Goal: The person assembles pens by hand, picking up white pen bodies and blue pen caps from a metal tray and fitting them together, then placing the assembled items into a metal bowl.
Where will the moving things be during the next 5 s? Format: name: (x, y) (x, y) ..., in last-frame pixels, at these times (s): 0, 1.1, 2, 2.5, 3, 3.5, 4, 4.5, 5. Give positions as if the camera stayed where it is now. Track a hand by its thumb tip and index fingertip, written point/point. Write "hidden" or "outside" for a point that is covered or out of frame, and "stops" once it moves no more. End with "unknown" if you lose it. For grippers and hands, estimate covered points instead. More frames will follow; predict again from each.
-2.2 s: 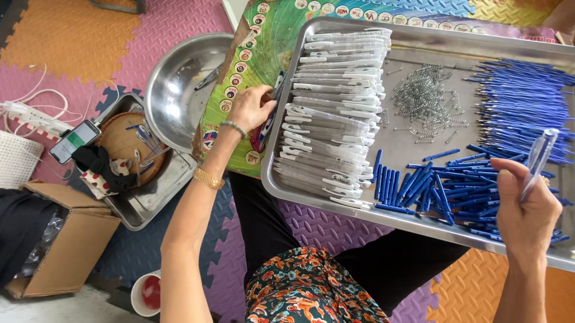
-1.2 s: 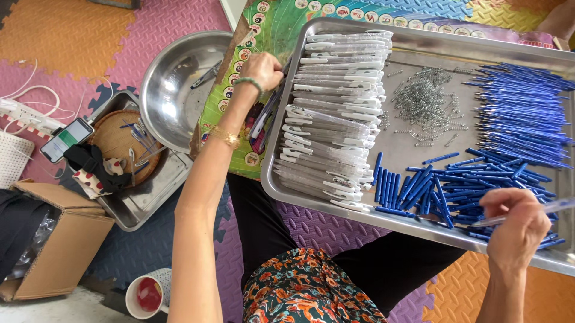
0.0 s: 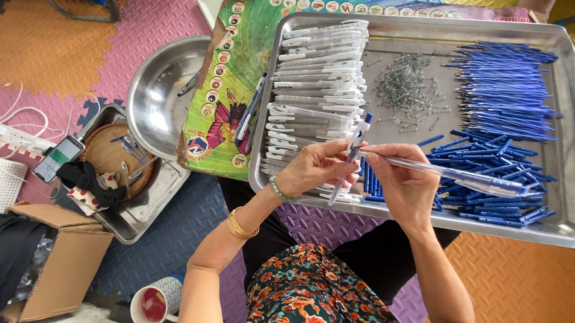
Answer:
clear pen with blue top: (445, 173) (401, 225) (508, 102) (427, 146) (419, 148) (561, 77) (560, 84) (566, 88) (572, 87)
pen body with white clip: (349, 161) (358, 167) (364, 217) (344, 200) (350, 197) (364, 105) (377, 87) (389, 70) hidden
blue pen plunger cap: (367, 118) (381, 124) (425, 159) hidden hidden hidden hidden hidden hidden
thin blue ink refill: hidden hidden hidden hidden hidden (454, 104) (467, 102) (471, 105) (472, 106)
left hand: (354, 170)/(362, 145) (366, 170)/(368, 147) (368, 226)/(394, 179) (350, 208)/(373, 163) (363, 202)/(378, 176) (363, 105)/(376, 101) (394, 79)/(383, 80) (394, 79)/(376, 65) (396, 56)/(381, 52)
right hand: (367, 154)/(376, 149) (371, 181)/(367, 177) (469, 124)/(456, 129) (408, 158)/(400, 151) (394, 165)/(387, 168) (519, 92)/(507, 104) (526, 88)/(515, 101) (532, 93)/(520, 105) (536, 95)/(524, 106)

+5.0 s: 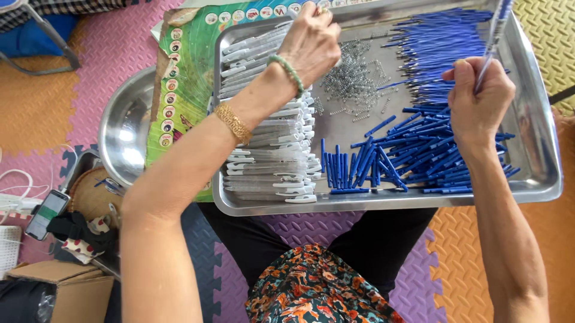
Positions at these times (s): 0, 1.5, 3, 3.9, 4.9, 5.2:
clear pen with blue top: (492, 45) (557, 50) (461, 134) (447, 135) (441, 138) (444, 141)
pen body with white clip: hidden (304, 86) (258, 167) (253, 163) hidden hidden
thin blue ink refill: (409, 82) (488, 79) hidden hidden hidden hidden
left hand: (330, 48)/(313, 47) (307, 85)/(313, 81) (257, 166)/(237, 155) (252, 176)/(247, 159) (212, 138)/(205, 131) (207, 143)/(199, 139)
right hand: (462, 59)/(455, 72) (519, 68)/(512, 80) (438, 145)/(434, 148) (422, 147)/(420, 151) (417, 152)/(414, 152) (422, 152)/(413, 157)

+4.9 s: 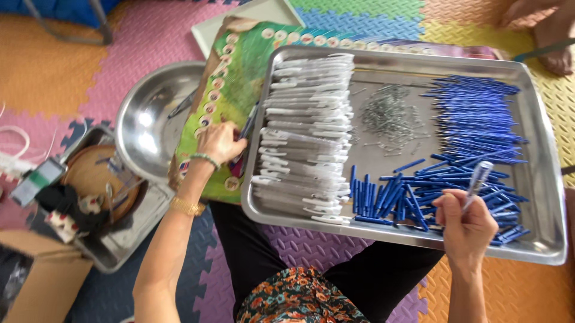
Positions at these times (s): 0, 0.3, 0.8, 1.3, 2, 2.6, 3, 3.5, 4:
clear pen with blue top: (474, 187) (478, 190) (485, 199) (432, 196) (431, 213) (458, 165) (441, 153) (463, 154) (442, 165)
pen body with white clip: (246, 127) (239, 130) (298, 149) (347, 185) (346, 189) (362, 216) (361, 237) (343, 230) (353, 203)
blue pen plunger cap: hidden (251, 101) (297, 98) (360, 142) (365, 146) (397, 180) (399, 193) hidden hidden
left hand: (245, 141)/(238, 133) (242, 144)/(233, 139) (304, 169)/(307, 131) (348, 191)/(357, 166) (351, 195)/(354, 168) (363, 221)/(377, 198) (362, 246)/(387, 200) (348, 234)/(369, 187) (356, 212)/(373, 176)
right hand: (449, 195)/(445, 195) (455, 197)/(445, 199) (462, 191)/(432, 195) (368, 180)/(379, 177) (366, 184)/(377, 186) (411, 174)/(392, 167) (413, 169)/(396, 192) (441, 163)/(440, 168) (413, 173)/(391, 179)

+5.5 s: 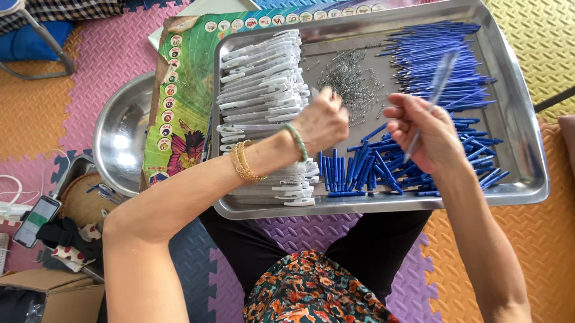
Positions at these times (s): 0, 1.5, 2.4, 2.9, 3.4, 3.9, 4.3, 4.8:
clear pen with blue top: (431, 103) (374, 99) (449, 63) (457, 109) (468, 168) (468, 167) (463, 166) (460, 175)
pen body with white clip: (315, 97) (289, 100) (340, 90) (192, 95) (243, 144) (244, 148) hidden hidden
pen body with white clip: (200, 148) (200, 148) (200, 148) (200, 148) (200, 148) (202, 140) (203, 134) (205, 128)
thin blue ink refill: hidden (352, 110) (427, 74) hidden hidden hidden hidden hidden
left hand: (326, 122)/(327, 123) (285, 95)/(292, 102) (345, 101)/(339, 90) (187, 84)/(217, 85) (240, 138)/(223, 120) (230, 138)/(204, 118) (201, 145)/(191, 127) (205, 146)/(201, 142)
right hand: (411, 101)/(393, 97) (367, 120)/(367, 113) (454, 79)/(453, 64) (499, 142)/(481, 154) (439, 168)/(432, 168) (436, 170)/(430, 170) (431, 173)/(426, 171) (445, 163)/(422, 182)

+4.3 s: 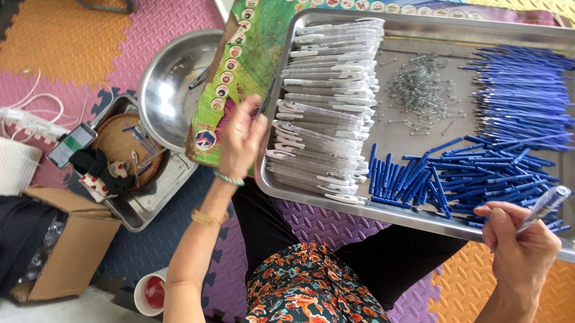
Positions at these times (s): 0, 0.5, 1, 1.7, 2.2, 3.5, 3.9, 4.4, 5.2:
clear pen with blue top: (539, 212) (532, 220) (506, 223) (417, 173) (425, 166) (469, 209) (429, 248) (474, 218) (490, 240)
pen body with white clip: (261, 107) (262, 101) (259, 113) (323, 137) (351, 201) (363, 189) (360, 189) (370, 192) (363, 193)
blue pen plunger cap: hidden hidden hidden (357, 172) hidden (387, 149) (384, 148) (400, 150) (396, 153)
left hand: (264, 117)/(257, 96) (256, 118)/(253, 113) (263, 121)/(270, 115) (335, 153)/(338, 138) (354, 206)/(369, 184) (367, 195)/(381, 172) (369, 195)/(382, 172) (376, 193)/(390, 174) (368, 195)/(380, 173)
right hand: (497, 209)/(491, 206) (517, 203)/(483, 215) (555, 220)/(508, 199) (367, 182)/(358, 176) (395, 175)/(390, 174) (393, 185)/(402, 184) (375, 194)/(382, 197) (410, 190)/(417, 191) (424, 191)/(414, 211)

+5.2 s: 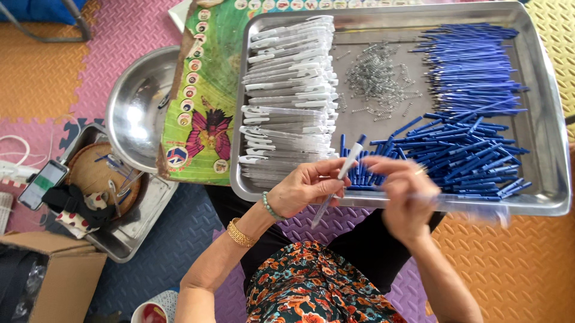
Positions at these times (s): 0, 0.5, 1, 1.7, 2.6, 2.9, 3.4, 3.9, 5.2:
clear pen with blue top: (454, 206) (415, 139) (490, 107) (399, 138) (471, 130) (509, 99) (505, 73) (487, 90) hidden
pen body with white clip: (338, 183) (337, 184) (324, 183) (332, 143) (326, 126) (322, 115) (330, 100) hidden hidden
thin blue ink refill: hidden hidden hidden hidden (403, 140) (443, 116) hidden hidden hidden
left hand: (341, 184)/(350, 161) (347, 192)/(359, 165) (336, 191)/(347, 163) (347, 148)/(352, 152) (332, 131)/(339, 124) (325, 124)/(336, 107) (334, 93)/(342, 98) (356, 69)/(347, 63) (210, 56)/(212, 44)
right hand: (390, 171)/(384, 191) (375, 159)/(366, 160) (448, 120)/(436, 130) (375, 144)/(354, 145) (428, 142)/(416, 143) (469, 121)/(462, 121) (505, 91)/(511, 77) (488, 98)/(490, 90) (526, 132)/(520, 126)

